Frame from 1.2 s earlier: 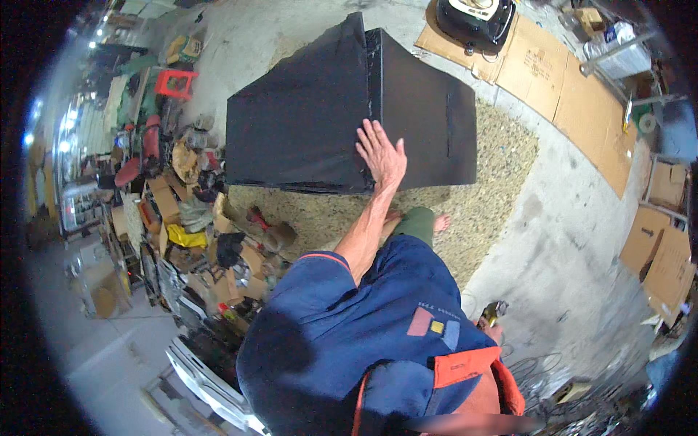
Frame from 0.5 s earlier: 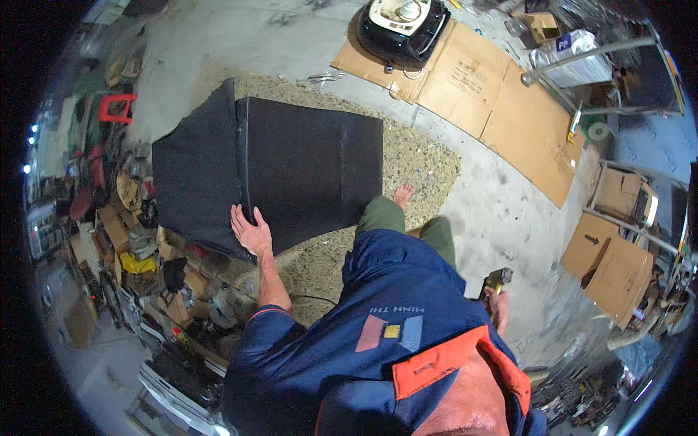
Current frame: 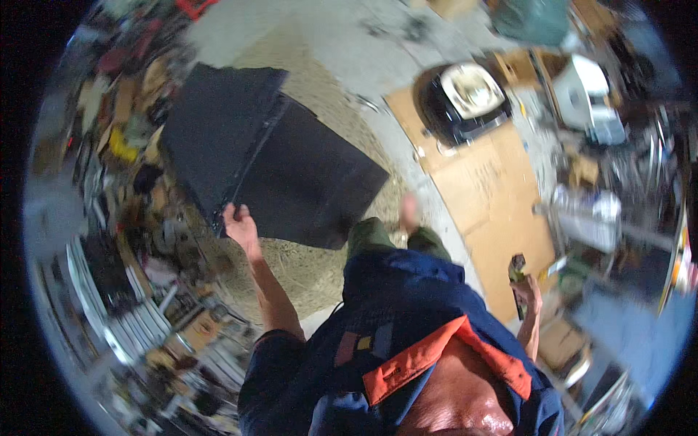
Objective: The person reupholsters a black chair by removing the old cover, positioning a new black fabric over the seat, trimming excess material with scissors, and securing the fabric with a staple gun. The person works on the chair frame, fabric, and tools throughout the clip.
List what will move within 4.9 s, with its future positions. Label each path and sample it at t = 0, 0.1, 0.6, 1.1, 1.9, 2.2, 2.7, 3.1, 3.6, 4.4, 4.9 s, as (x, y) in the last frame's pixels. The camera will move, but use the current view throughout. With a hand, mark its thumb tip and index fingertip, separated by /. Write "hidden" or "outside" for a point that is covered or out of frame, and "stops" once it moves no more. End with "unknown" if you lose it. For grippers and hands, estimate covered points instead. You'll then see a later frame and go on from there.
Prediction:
yellow pneumatic staple gun: (518, 275) (534, 229) (471, 55) (311, 26) (281, 30) (286, 25) (284, 34) (291, 39) (287, 42) (282, 79) (281, 77)
black fabric cover: (218, 129) (218, 129) (218, 129) (224, 129) (249, 143) (244, 143) (229, 142) (243, 148) (245, 150) (255, 146) (257, 145)
left hand: (245, 207)/(234, 203) (258, 219)/(251, 214) (294, 151)/(298, 147) (283, 111)/(293, 112) (284, 107)/(290, 108) (285, 112)/(288, 114) (276, 127)/(277, 126) (280, 114)/(284, 114) (287, 106)/(292, 111) (288, 102)/(297, 109) (288, 104)/(292, 112)
right hand: (512, 287)/(519, 290) (529, 240)/(536, 242) (467, 68)/(474, 65) (319, 31)/(318, 30) (286, 32)/(282, 35) (292, 27)/(286, 29) (293, 32)/(289, 35) (299, 36)/(294, 40) (293, 42)/(295, 42) (290, 74)/(290, 79) (289, 73)/(288, 79)

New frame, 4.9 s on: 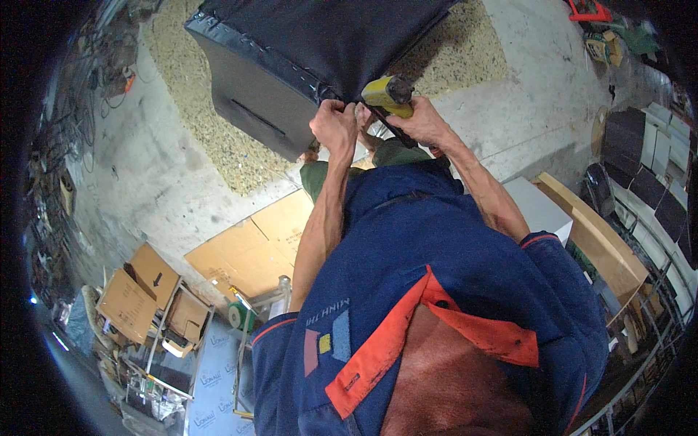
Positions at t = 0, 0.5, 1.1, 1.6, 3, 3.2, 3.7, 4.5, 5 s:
yellow pneumatic staple gun: (392, 101) (387, 103) (393, 105) (393, 102) (394, 100) (515, 79) (522, 22) (469, 13) outside
black fabric cover: (333, 28) (322, 32) (321, 33) (321, 33) (340, 4) (340, 4) (340, 4) (340, 4) (331, 21)
left hand: (351, 104)/(339, 107) (345, 96)/(344, 100) (344, 100)/(339, 103) (345, 102)/(338, 105) (323, 110)/(319, 113) (350, 97)/(344, 86) (439, 32)/(440, 0) (431, 32)/(437, 15) (427, 35)/(421, 25)
right hand: (389, 118)/(388, 107) (386, 118)/(385, 107) (391, 121)/(392, 110) (391, 119)/(391, 108) (398, 116)/(401, 104) (500, 84)/(505, 91) (517, 28)/(520, 33) (465, 20)/(473, 28) (468, 4)/(477, 10)

